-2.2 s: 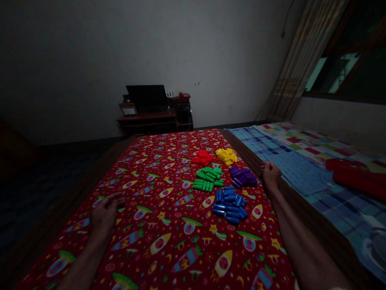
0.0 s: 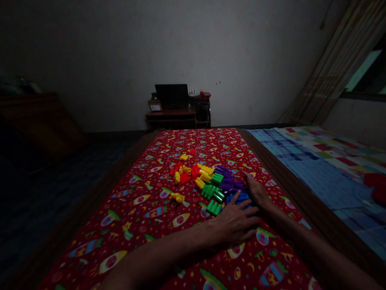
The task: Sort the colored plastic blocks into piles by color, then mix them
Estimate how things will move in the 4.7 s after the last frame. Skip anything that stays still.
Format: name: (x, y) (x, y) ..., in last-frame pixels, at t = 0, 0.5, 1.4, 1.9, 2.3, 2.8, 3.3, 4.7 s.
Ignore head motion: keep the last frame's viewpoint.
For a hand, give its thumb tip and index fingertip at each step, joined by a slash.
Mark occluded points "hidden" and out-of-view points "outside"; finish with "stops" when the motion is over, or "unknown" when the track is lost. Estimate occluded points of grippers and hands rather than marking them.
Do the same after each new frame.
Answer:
pile of colored plastic blocks: (209, 184) (184, 172) (180, 176) (175, 180) (172, 181) (168, 189) (172, 193) (162, 191)
left hand: (257, 232)/(259, 223) (201, 194)/(204, 184) (168, 196)/(162, 176) (144, 177)/(144, 169) (143, 177)/(143, 169) (145, 177)/(144, 169) (159, 163)/(164, 166) (158, 210)/(153, 186)
right hand: (247, 178)/(240, 172) (200, 158)/(193, 164) (202, 194)/(197, 188) (199, 149)/(197, 152) (181, 141)/(180, 146) (158, 157)/(154, 164) (193, 183)/(192, 172) (161, 182)/(157, 174)

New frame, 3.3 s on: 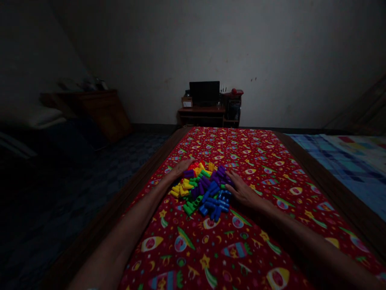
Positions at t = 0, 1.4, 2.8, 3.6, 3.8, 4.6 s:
pile of colored plastic blocks: (203, 190) (195, 186) (189, 178) (191, 185) stops
left hand: (192, 158)/(196, 161) (190, 204)/(188, 179) (203, 199)/(209, 187) (174, 159)/(180, 159) unknown
right hand: (225, 184)/(223, 172) (194, 177)/(190, 169) (209, 171)/(206, 160) (231, 163)/(225, 166) (235, 168)/(230, 171) (277, 180)/(270, 176)

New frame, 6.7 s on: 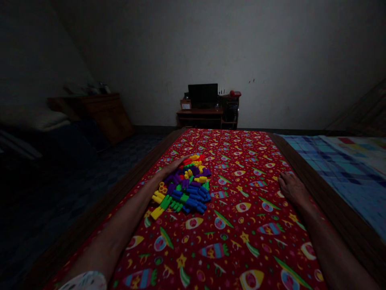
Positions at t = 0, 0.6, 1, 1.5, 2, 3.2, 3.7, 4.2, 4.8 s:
pile of colored plastic blocks: (183, 186) (201, 195) (202, 191) (220, 185) (220, 187) (226, 191) (226, 183) stops
left hand: (185, 157)/(191, 159) (212, 171)/(217, 160) (175, 230)/(174, 192) (225, 204)/(227, 173) (172, 177)/(175, 166) (232, 160)/(237, 159) (232, 216)/(240, 215) (260, 219)/(266, 214) (212, 209)/(216, 186)

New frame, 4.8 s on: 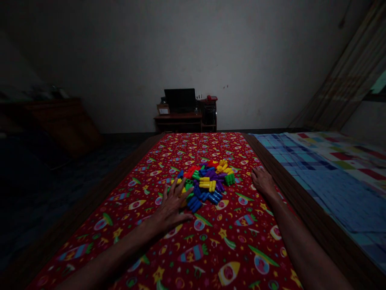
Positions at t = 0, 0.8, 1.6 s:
yellow plastic block: hidden (229, 171) (244, 156)
left hand: (192, 214)/(195, 189) (176, 171)/(181, 168) (178, 172)/(185, 169)
right hand: (252, 173)/(250, 170) (250, 168)/(248, 166) (248, 153)/(246, 155)

